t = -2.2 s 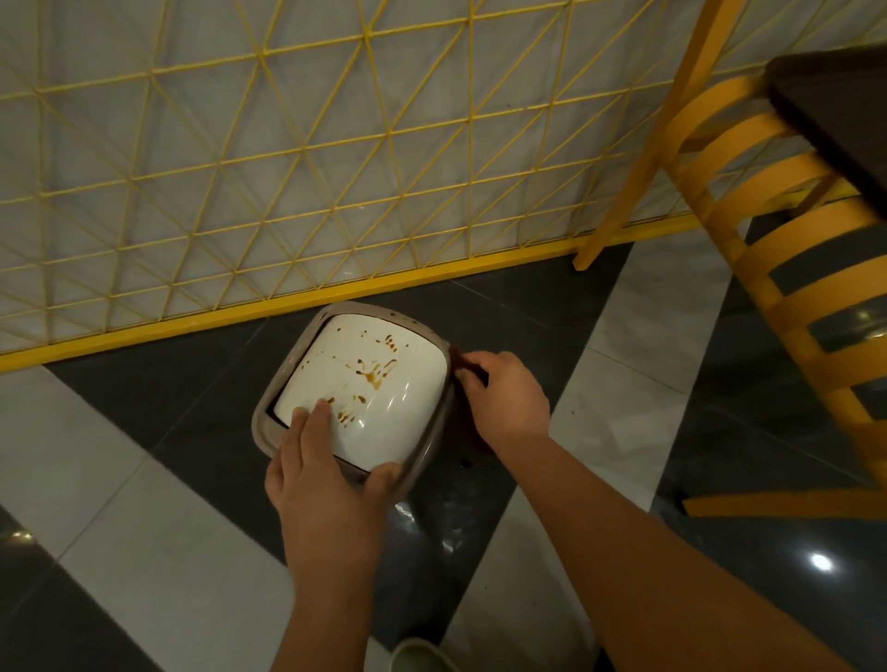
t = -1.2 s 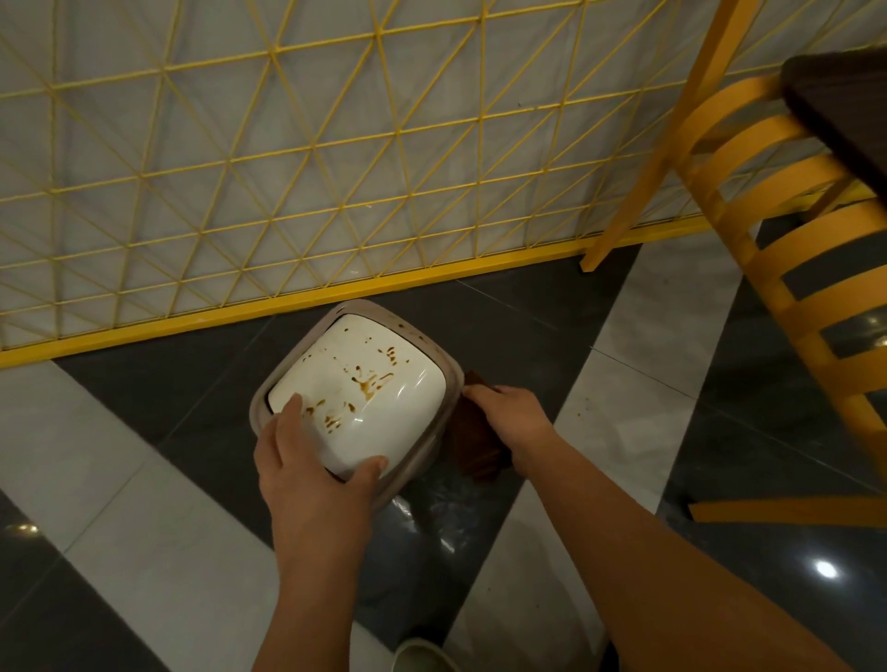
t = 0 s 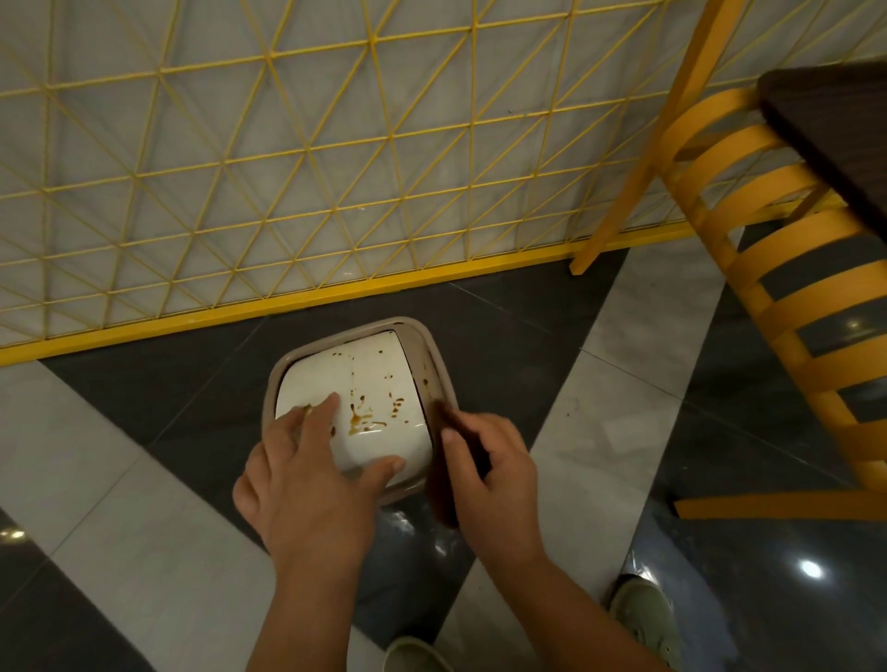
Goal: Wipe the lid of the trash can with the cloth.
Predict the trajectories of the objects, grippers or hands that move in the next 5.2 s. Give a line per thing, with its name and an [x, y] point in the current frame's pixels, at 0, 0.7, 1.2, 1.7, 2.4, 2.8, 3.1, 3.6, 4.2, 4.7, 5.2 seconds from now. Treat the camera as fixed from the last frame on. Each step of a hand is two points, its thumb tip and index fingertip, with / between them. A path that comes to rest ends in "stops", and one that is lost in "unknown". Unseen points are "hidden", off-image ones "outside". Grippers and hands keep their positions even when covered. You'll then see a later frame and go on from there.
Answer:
dark brown cloth: [443, 468] [444, 421] [446, 423] [451, 419] [455, 430] [489, 448] [462, 481] [438, 497] [441, 492] [448, 485] [453, 492]
left hand: [396, 454]/[328, 387] [385, 456]/[321, 388] [386, 457]/[324, 389] [389, 456]/[328, 389] [384, 454]/[321, 394] [382, 452]/[321, 391] [385, 452]/[315, 385] [410, 453]/[330, 388] [412, 449]/[331, 385] [414, 447]/[333, 385] [413, 442]/[332, 383]
right hand: [450, 431]/[443, 408] [446, 377]/[439, 363] [446, 371]/[438, 362] [455, 379]/[447, 372] [455, 399]/[450, 389] [495, 401]/[498, 390] [450, 421]/[448, 440] [445, 456]/[446, 438] [451, 450]/[447, 428] [458, 431]/[446, 427] [457, 447]/[448, 433]

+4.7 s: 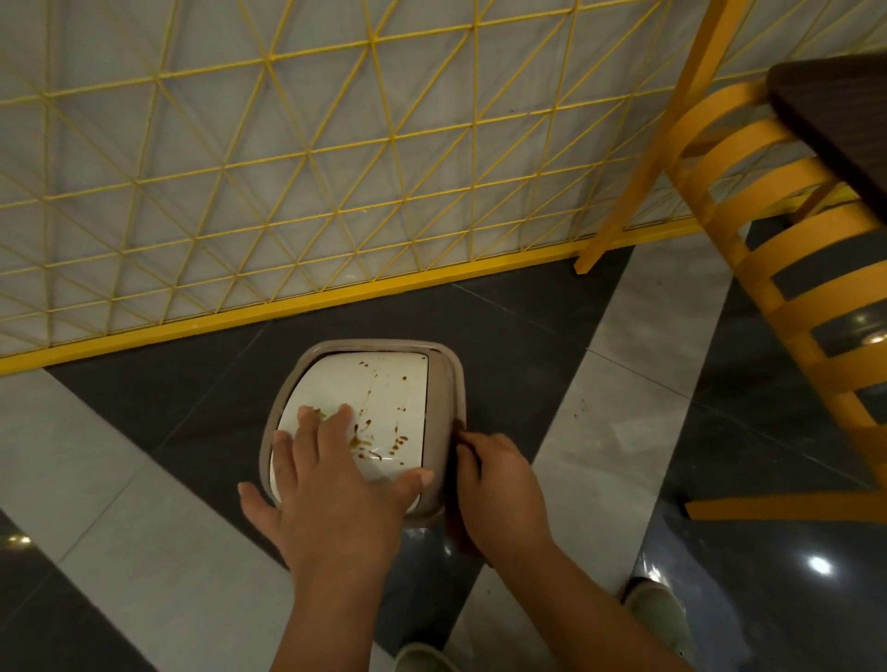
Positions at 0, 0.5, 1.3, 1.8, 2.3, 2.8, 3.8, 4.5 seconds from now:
dark brown cloth: [456, 492] [462, 498] [454, 419] [455, 424] [426, 431] [441, 450] [440, 579] [492, 494]
left hand: [422, 454]/[338, 392] [420, 449]/[337, 390] [418, 452]/[339, 392] [417, 445]/[335, 390] [412, 449]/[335, 391] [415, 447]/[335, 389] [401, 488]/[301, 396] [410, 493]/[281, 431]
right hand: [466, 437]/[453, 432] [464, 452]/[455, 438] [462, 384]/[452, 378] [461, 387]/[451, 381] [428, 418]/[417, 395] [443, 432]/[432, 409] [432, 520]/[424, 527] [491, 450]/[487, 428]

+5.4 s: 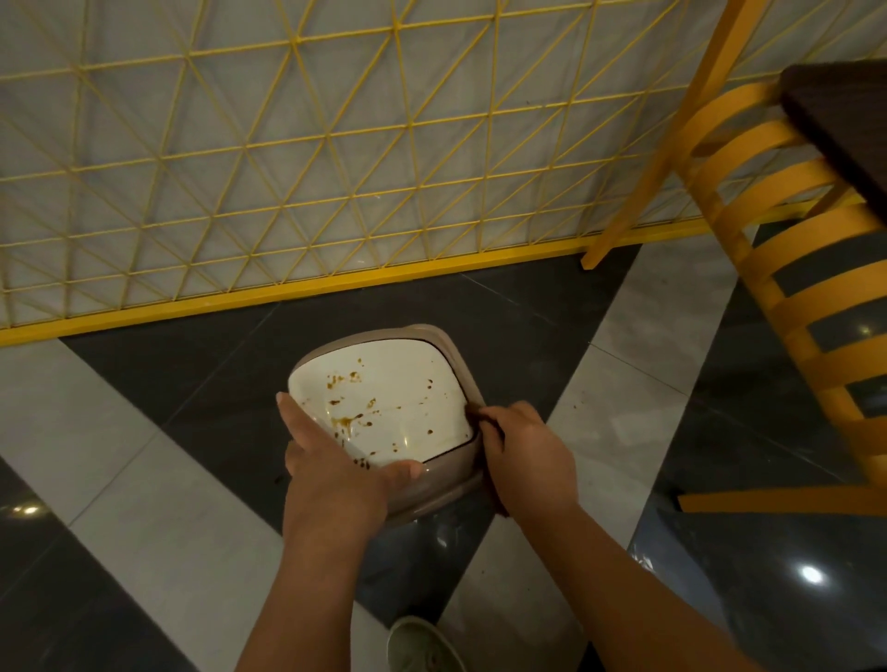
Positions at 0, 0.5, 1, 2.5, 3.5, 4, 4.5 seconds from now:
small trash can with white swing lid: [384, 407] [412, 407] [406, 402] [429, 427] [435, 413] stops
dark brown cloth: [485, 446] [510, 492] [492, 413] [528, 467] [532, 462] [534, 454] [543, 419]
left hand: [419, 462]/[280, 383] [433, 470]/[332, 374] [429, 458]/[330, 376] [450, 492]/[323, 410] [444, 478]/[337, 378] [443, 475]/[340, 375] [442, 479]/[342, 371]
right hand: [486, 412]/[476, 401] [507, 457]/[499, 438] [493, 399]/[482, 388] [517, 429]/[510, 413] [529, 428]/[521, 415] [533, 424]/[527, 412] [544, 369]/[535, 362]

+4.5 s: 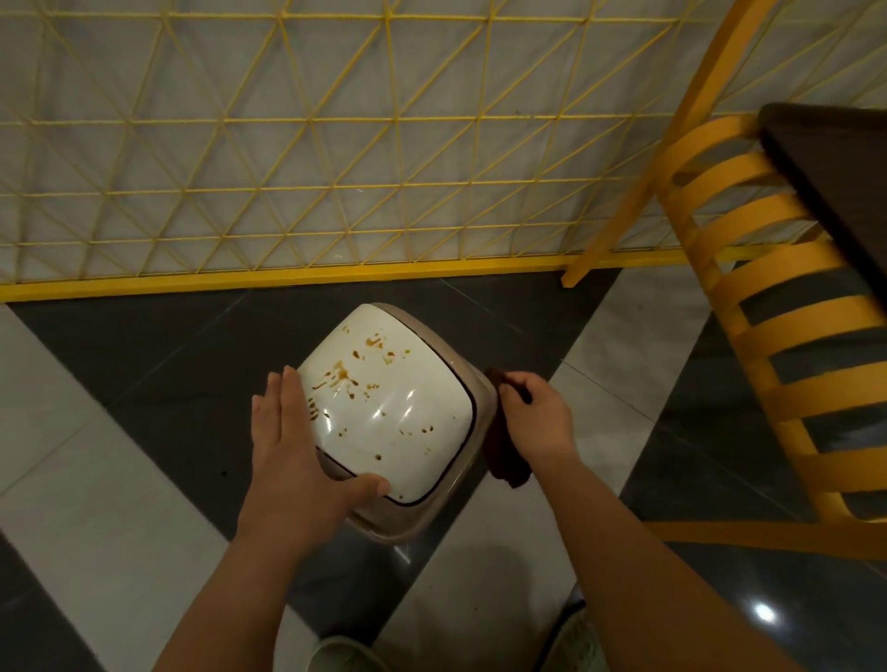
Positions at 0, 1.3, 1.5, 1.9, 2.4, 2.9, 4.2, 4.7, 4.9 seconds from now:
small trash can with white swing lid: [388, 409] [401, 444] [400, 445] [399, 447] [404, 440] [399, 439] [398, 441] [398, 441] [405, 440]
dark brown cloth: [502, 432] [517, 507] [507, 493] [487, 416] [468, 392] [435, 397] [417, 368] [408, 376] [403, 417]
left hand: [385, 486]/[290, 362] [381, 506]/[330, 361] [391, 490]/[330, 361] [389, 488]/[333, 363] [391, 485]/[353, 364] [386, 484]/[349, 364] [389, 480]/[350, 365] [391, 480]/[352, 368] [399, 478]/[353, 365]
right hand: [507, 381]/[499, 373] [514, 460]/[505, 440] [508, 454]/[508, 427] [475, 414]/[474, 386] [462, 392]/[455, 364] [426, 407]/[421, 381] [418, 379]/[414, 342] [409, 382]/[402, 348] [402, 435]/[391, 390]

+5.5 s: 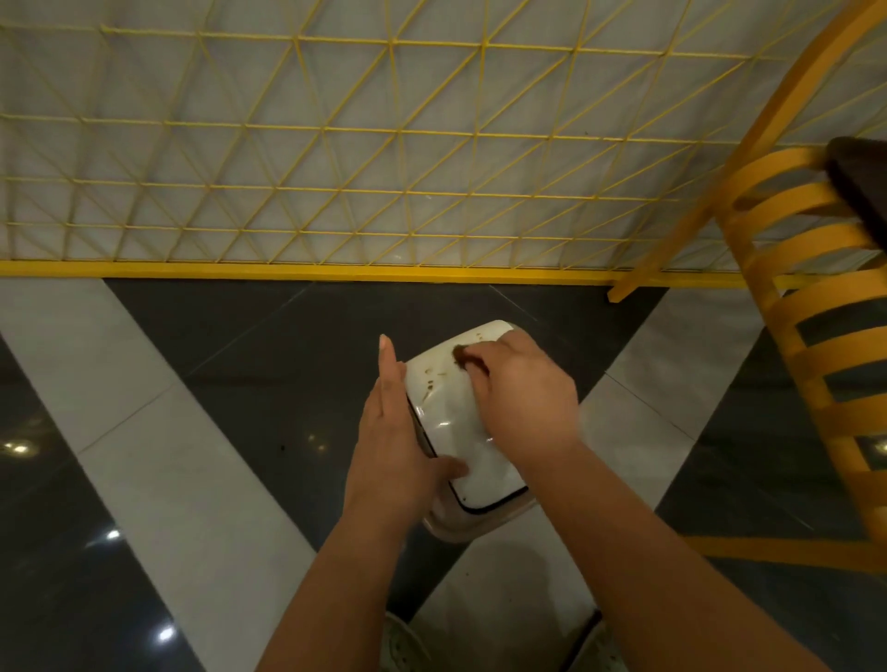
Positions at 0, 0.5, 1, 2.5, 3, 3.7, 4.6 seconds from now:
small trash can with white swing lid: [474, 420] [473, 420] [470, 417] [501, 423] stops
dark brown cloth: [464, 358] [463, 356] [470, 369] [498, 475] [514, 497] [528, 511] [546, 482]
left hand: [473, 463]/[385, 333] [467, 459]/[384, 333] [459, 460]/[405, 352] [487, 484]/[473, 366] [475, 485]/[469, 366] [474, 491]/[469, 369] [478, 482]/[469, 361]
right hand: [473, 374]/[465, 336] [469, 373]/[458, 336] [472, 376]/[463, 345] [493, 479]/[485, 454] [502, 504]/[501, 480] [536, 513]/[523, 499] [542, 462]/[540, 457]

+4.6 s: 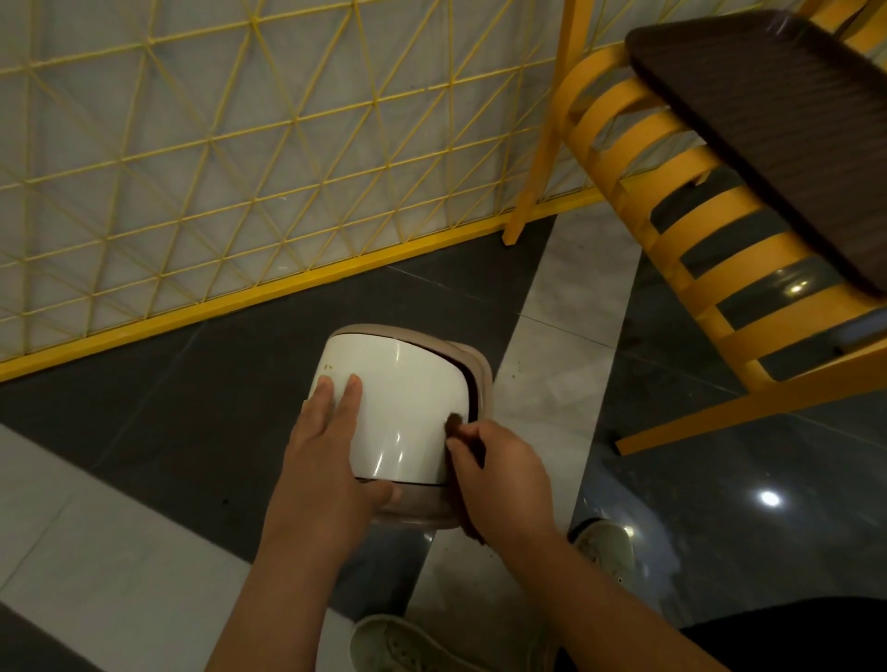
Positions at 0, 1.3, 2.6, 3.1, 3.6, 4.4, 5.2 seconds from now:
dark brown cloth: [460, 450] [448, 464] [399, 420] [408, 393] [417, 393] [428, 456] [441, 489]
left hand: [390, 477]/[341, 365] [396, 443]/[344, 363] [383, 432]/[349, 361] [392, 438]/[348, 359] stops
right hand: [450, 434]/[450, 428] [449, 416]/[451, 427] [394, 431]/[384, 392] [415, 402]/[404, 371] [419, 409]/[410, 376] [441, 479]/[420, 461] [451, 518]/[428, 497]

